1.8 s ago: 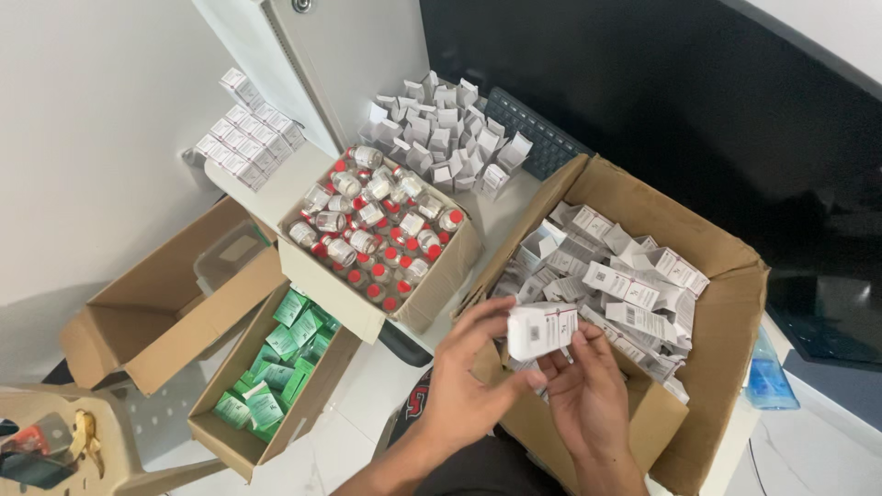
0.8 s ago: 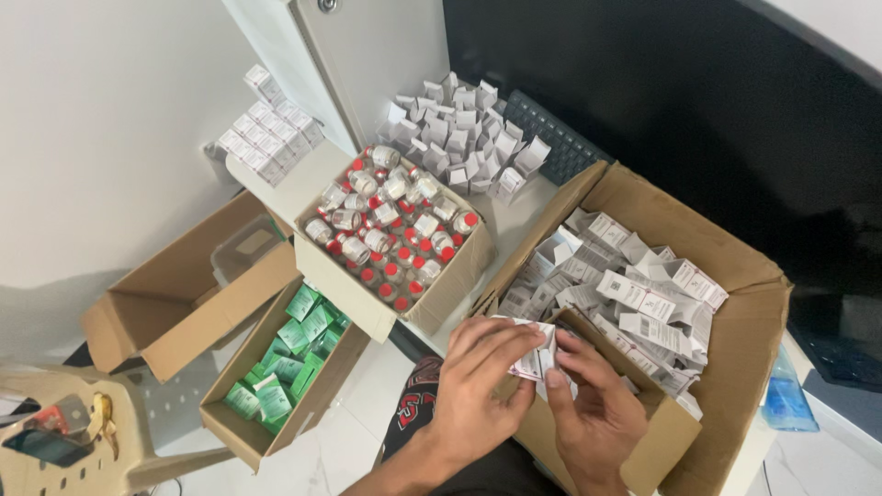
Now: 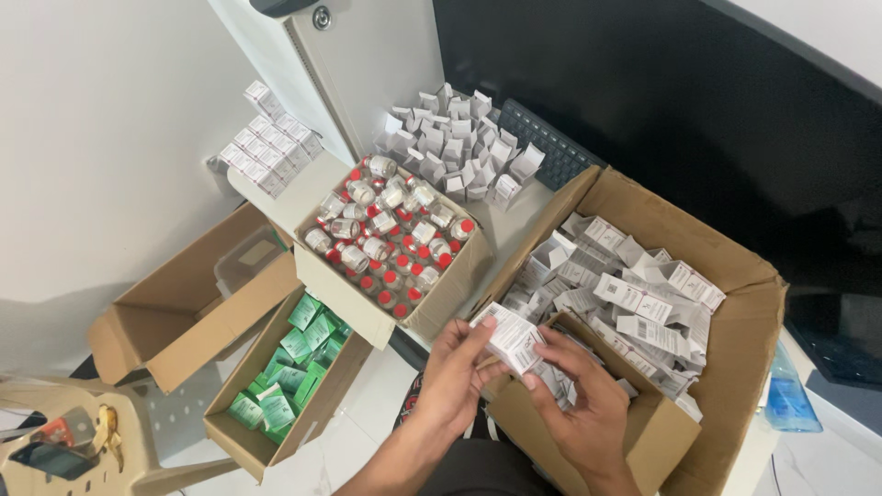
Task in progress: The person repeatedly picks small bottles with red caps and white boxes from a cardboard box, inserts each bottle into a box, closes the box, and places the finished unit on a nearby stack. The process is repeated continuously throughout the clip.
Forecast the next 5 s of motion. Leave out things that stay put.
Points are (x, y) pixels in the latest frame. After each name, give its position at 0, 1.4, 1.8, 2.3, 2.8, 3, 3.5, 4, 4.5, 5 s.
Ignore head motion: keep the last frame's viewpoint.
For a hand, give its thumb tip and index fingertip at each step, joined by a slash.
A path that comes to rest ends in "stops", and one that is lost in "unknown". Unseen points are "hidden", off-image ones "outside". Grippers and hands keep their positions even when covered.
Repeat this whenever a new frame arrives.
small white carton: (511, 339) (457, 324) (401, 288) (370, 255) (500, 199) (502, 205) (485, 206) stops
left hand: (485, 319)/(482, 329) (429, 321)/(432, 285) (382, 294)/(360, 264) (352, 267)/(343, 228) (338, 296)/(343, 235) (335, 300)/(338, 242) (378, 298)/(377, 262) (501, 349)/(509, 322) (586, 340)/(553, 292) (575, 343)/(572, 305)
right hand: (530, 376)/(541, 344) (473, 354)/(491, 324) (435, 298)/(442, 282) (369, 273)/(393, 231) (497, 213)/(491, 189) (493, 218)/(503, 196) (516, 161)/(554, 123) (611, 328)/(659, 281) (650, 347)/(718, 318) (679, 350)/(687, 326)

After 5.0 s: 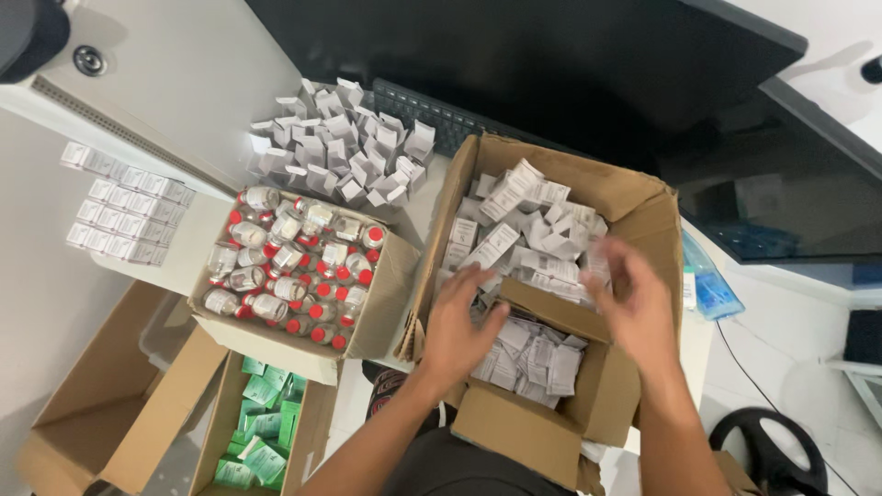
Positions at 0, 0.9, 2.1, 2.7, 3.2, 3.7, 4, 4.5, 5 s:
small white carton: (387, 194) (387, 194) (306, 319) (309, 306) (323, 298) (279, 279) (275, 275) (297, 292) (283, 288)
folded paper leaflet: hidden (408, 295) (230, 391) (248, 359) (233, 328) (230, 269) (276, 267) (272, 275) hidden
left hand: (499, 309)/(486, 274) (419, 296)/(416, 290) (242, 388)/(222, 371) (258, 372)/(238, 348) (240, 324)/(244, 317) (238, 296)/(218, 280) (237, 295)/(203, 266) (251, 298)/(248, 272) (234, 294)/(215, 275)
right hand: (591, 281)/(592, 255) (438, 276)/(436, 260) (272, 295)/(274, 271) (268, 288)/(273, 251) (268, 276)/(274, 245) (245, 288)/(248, 275) (284, 264)/(292, 254) (271, 279)/(274, 231) (328, 261)/(329, 246)

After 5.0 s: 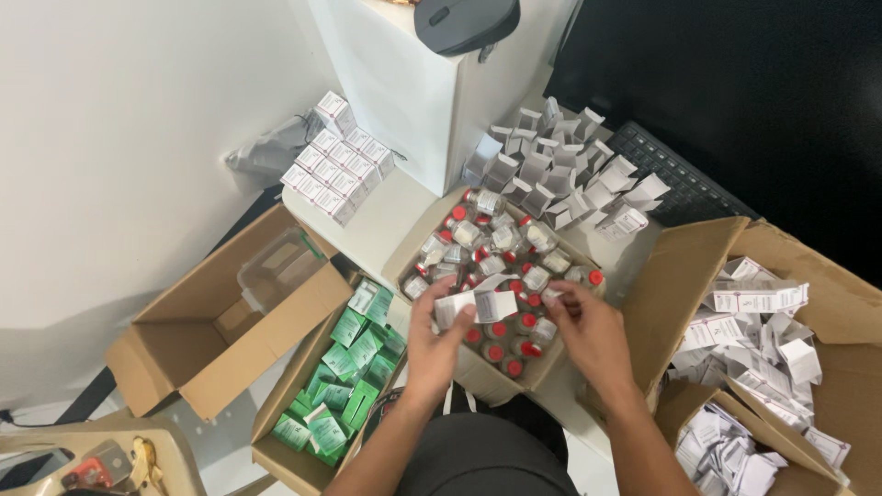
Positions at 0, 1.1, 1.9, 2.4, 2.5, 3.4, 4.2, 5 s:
small white carton: (473, 307) (467, 317) (488, 317) (487, 313) (485, 312) (474, 318) (473, 314) (478, 320)
red-capped glass vial: (562, 299) (504, 317) (488, 317) (485, 313) (485, 312) (474, 318) (473, 314) (478, 323)
left hand: (470, 309)/(452, 283) (465, 314)/(466, 296) (461, 312)/(474, 297) (457, 308)/(471, 297) (458, 309)/(471, 297) (447, 318)/(458, 303) (443, 314)/(457, 300) (423, 307)/(477, 306)
right hand: (553, 306)/(552, 290) (527, 327)/(533, 302) (511, 331)/(506, 304) (511, 325)/(508, 298) (509, 323)/(505, 298) (490, 316)/(484, 299) (490, 317)/(490, 293) (493, 347)/(497, 321)

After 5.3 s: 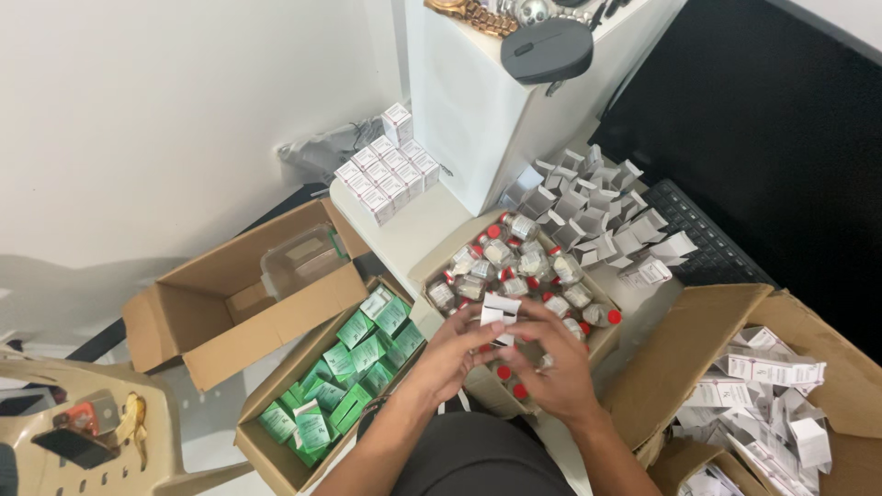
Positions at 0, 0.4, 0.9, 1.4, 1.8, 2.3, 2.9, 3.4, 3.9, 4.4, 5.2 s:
small white carton: (499, 317) (499, 332) (498, 327) (500, 323) (499, 327) (500, 328) (406, 238) (409, 244) stops
small cardboard box of leaflets: (710, 477) (710, 477) (710, 477) (710, 477) (710, 477) (710, 477) (710, 477) (710, 477) (710, 477) (710, 477) outside
left hand: (495, 325)/(498, 307) (505, 353)/(500, 311) (505, 360)/(499, 313) (500, 351)/(494, 311) (504, 346)/(496, 312) (504, 339)/(505, 314) (420, 241)/(392, 237) (415, 247)/(396, 254) (445, 260)/(407, 240) (518, 347)/(518, 314) (618, 457)/(651, 422)
right hand: (504, 352)/(513, 328) (520, 344)/(513, 319) (511, 343)/(510, 325) (507, 345)/(511, 321) (514, 339)/(514, 318) (516, 340)/(517, 316) (544, 328)/(543, 298) (756, 342)/(762, 332) (725, 351)/(732, 336) (643, 351)/(651, 327) outside/(790, 484)

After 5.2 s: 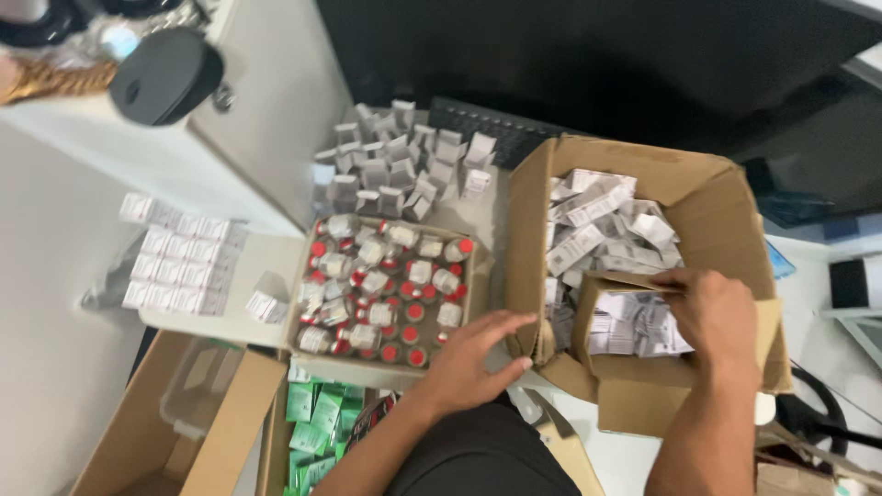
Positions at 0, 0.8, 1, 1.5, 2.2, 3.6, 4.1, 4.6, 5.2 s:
small white carton: (477, 183) (477, 183) (477, 183) (477, 183) hidden (415, 330) (428, 325) (426, 313) (413, 307)
small cardboard box of leaflets: (644, 331) (440, 345) (418, 347) (435, 339) stops
red-capped glass vial: (395, 230) (395, 230) (395, 230) (396, 227) (372, 316) (359, 332) (394, 336) (376, 324) (378, 327)
left hand: (524, 365)/(528, 318) (386, 370)/(366, 340) (374, 350)/(313, 317) (429, 336)/(386, 280) (406, 312)/(366, 284) (408, 348)/(350, 307) (408, 345)/(376, 313) (406, 331)/(367, 303) (400, 343)/(370, 287)
right hand: (668, 289)/(661, 277) (429, 288)/(421, 275) (404, 297)/(404, 289) (405, 219)/(398, 198) (416, 183)/(415, 174) (436, 332)/(423, 328) (409, 349)/(400, 322) (420, 342)/(416, 334) (423, 335)/(418, 332)

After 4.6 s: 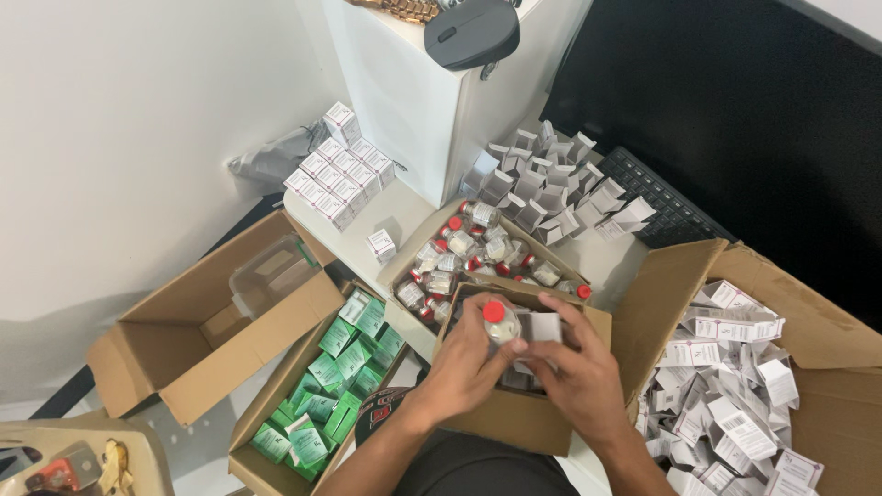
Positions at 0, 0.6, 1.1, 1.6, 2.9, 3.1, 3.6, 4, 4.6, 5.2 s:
small white carton: (537, 335) (533, 324) (512, 330) (504, 334) (502, 309) (497, 309) (493, 304) (500, 307) (500, 325) (510, 331)
folded paper leaflet: hidden hidden hidden hidden hidden hidden (564, 315) (528, 327) (511, 330) (513, 328)
left hand: (522, 341)/(495, 299) (520, 349)/(516, 287) (511, 331)/(509, 290) (477, 304)/(502, 302) (482, 313)/(496, 279) (482, 313)/(494, 281) (482, 313)/(491, 278) (493, 323)/(503, 287) (497, 337)/(507, 296) (495, 341)/(483, 286)
right hand: (524, 357)/(527, 348) (531, 352)/(532, 348) (527, 358)/(531, 357) (537, 359)/(533, 350) (522, 364)/(525, 348) (525, 366)/(527, 358) (590, 324)/(585, 323) (561, 338)/(548, 315) (520, 336)/(532, 313) (515, 331)/(555, 301)

